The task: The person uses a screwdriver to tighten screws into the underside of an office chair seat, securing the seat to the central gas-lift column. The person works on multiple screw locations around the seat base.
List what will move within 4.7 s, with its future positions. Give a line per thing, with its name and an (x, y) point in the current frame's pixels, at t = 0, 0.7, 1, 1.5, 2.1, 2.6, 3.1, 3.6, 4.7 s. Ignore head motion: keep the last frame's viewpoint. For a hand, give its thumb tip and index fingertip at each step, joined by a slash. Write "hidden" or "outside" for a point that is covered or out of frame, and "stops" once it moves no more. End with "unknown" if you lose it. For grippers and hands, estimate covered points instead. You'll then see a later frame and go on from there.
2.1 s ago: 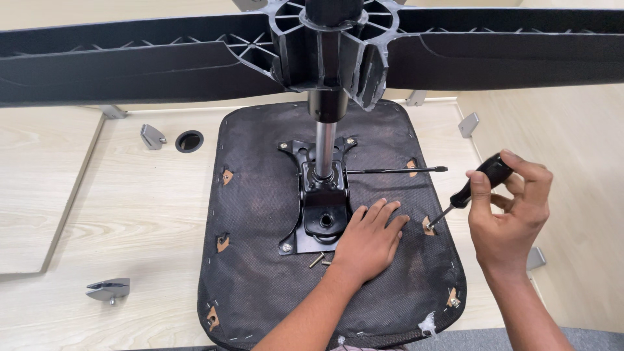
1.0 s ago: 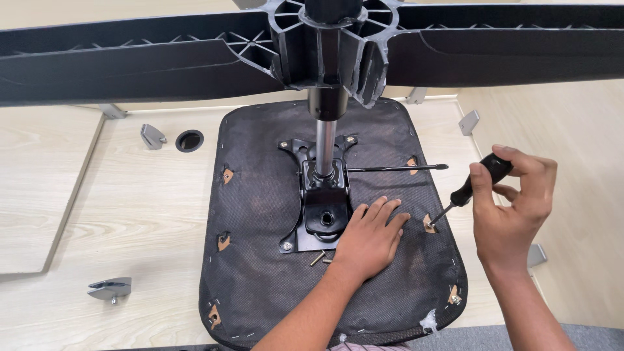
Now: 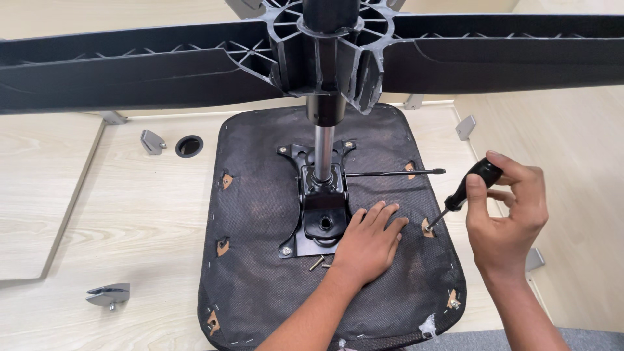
right hand: (474, 173)/(491, 156) (489, 173)/(513, 162) (480, 174)/(497, 161) (474, 172)/(494, 161) (487, 178)/(502, 160) (503, 175)/(510, 157) (498, 179)/(504, 158) (499, 178)/(512, 160) (462, 170)/(483, 163)

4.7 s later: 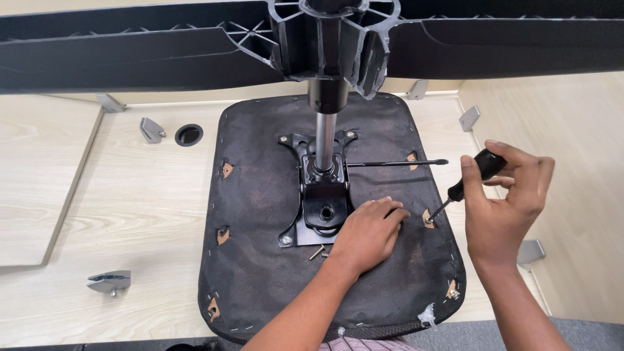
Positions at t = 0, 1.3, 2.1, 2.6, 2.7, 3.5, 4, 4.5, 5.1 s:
black-handled screwdriver: (466, 182) (465, 191) (472, 187) (396, 232) (397, 233) (435, 145) (448, 153) (460, 160) (460, 163)
small metal screw: hidden (327, 273) (325, 267) (346, 194) (342, 192) (412, 154) stops
left hand: (398, 226)/(404, 212) (299, 263)/(300, 251) (322, 271)/(318, 263) (340, 202)/(336, 199) (339, 198)/(337, 196) (356, 219)/(356, 209) (355, 218)/(355, 209) stops
right hand: (467, 160)/(488, 153) (484, 177)/(501, 156) (480, 160)/(508, 151) (348, 184)/(350, 187) (348, 191)/(349, 197) (410, 150)/(420, 154) (417, 158)/(427, 158) (419, 157)/(428, 160) (414, 160)/(427, 161)

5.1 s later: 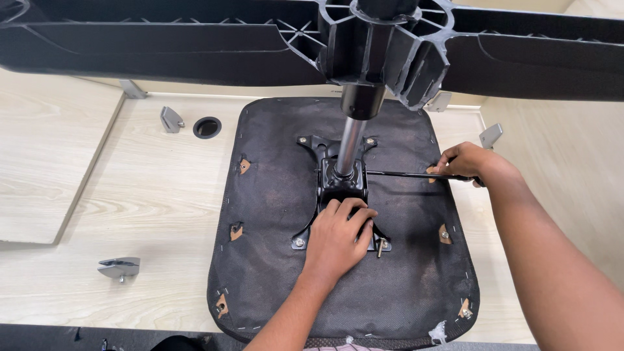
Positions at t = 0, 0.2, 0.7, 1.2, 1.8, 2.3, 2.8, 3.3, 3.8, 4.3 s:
black-handled screwdriver: (477, 181) (476, 182) (477, 184) (464, 169) (446, 148) (476, 138) (486, 143) stops
right hand: (430, 173)/(443, 175) (428, 170)/(441, 175) (426, 168)/(438, 180) (427, 171)/(443, 174) (472, 101)/(470, 100) (492, 120)/(521, 111) (506, 126)/(533, 119) stops

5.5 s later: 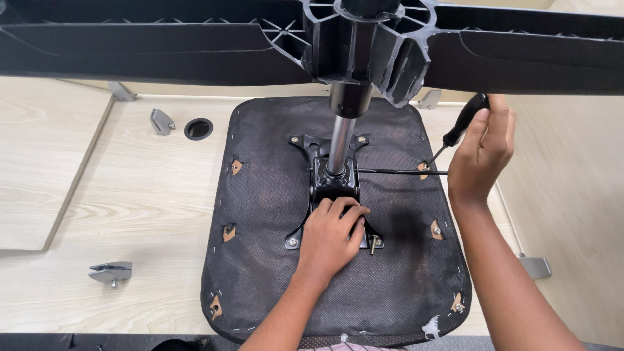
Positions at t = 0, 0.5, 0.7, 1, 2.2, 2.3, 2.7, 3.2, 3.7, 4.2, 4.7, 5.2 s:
right hand: (482, 111)/(486, 92) (476, 106)/(474, 94) (461, 98)/(477, 99) (478, 100)/(489, 98) (468, 104)/(483, 93) (471, 103)/(487, 91) (474, 104)/(487, 96) (473, 99)/(487, 91) (474, 99)/(487, 84) (460, 97)/(481, 84) (459, 104)/(478, 88) (475, 92)/(487, 82)

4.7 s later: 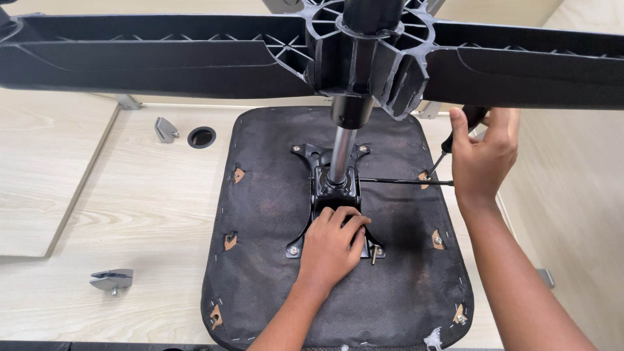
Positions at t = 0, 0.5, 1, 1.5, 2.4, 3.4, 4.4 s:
right hand: (460, 113)/(479, 97) (476, 102)/(488, 91) (471, 109)/(490, 93) (469, 111)/(491, 99) (480, 111)/(485, 106) (473, 109)/(482, 96) (472, 111)/(479, 104)

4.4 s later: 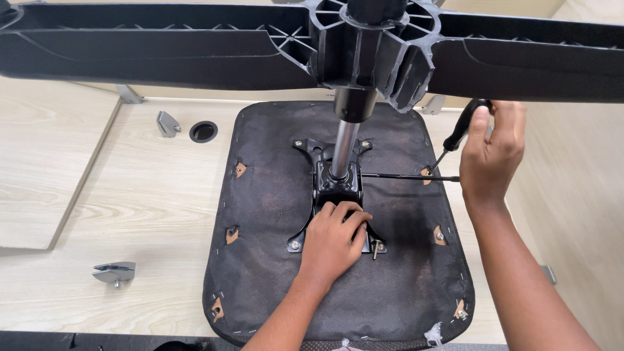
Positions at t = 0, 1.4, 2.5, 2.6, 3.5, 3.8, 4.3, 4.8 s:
right hand: (475, 107)/(482, 100) (475, 112)/(488, 105) (477, 107)/(487, 103) (475, 107)/(487, 107) (482, 112)/(489, 100) (473, 111)/(485, 102) (482, 113)/(495, 110) (476, 108)/(488, 101)

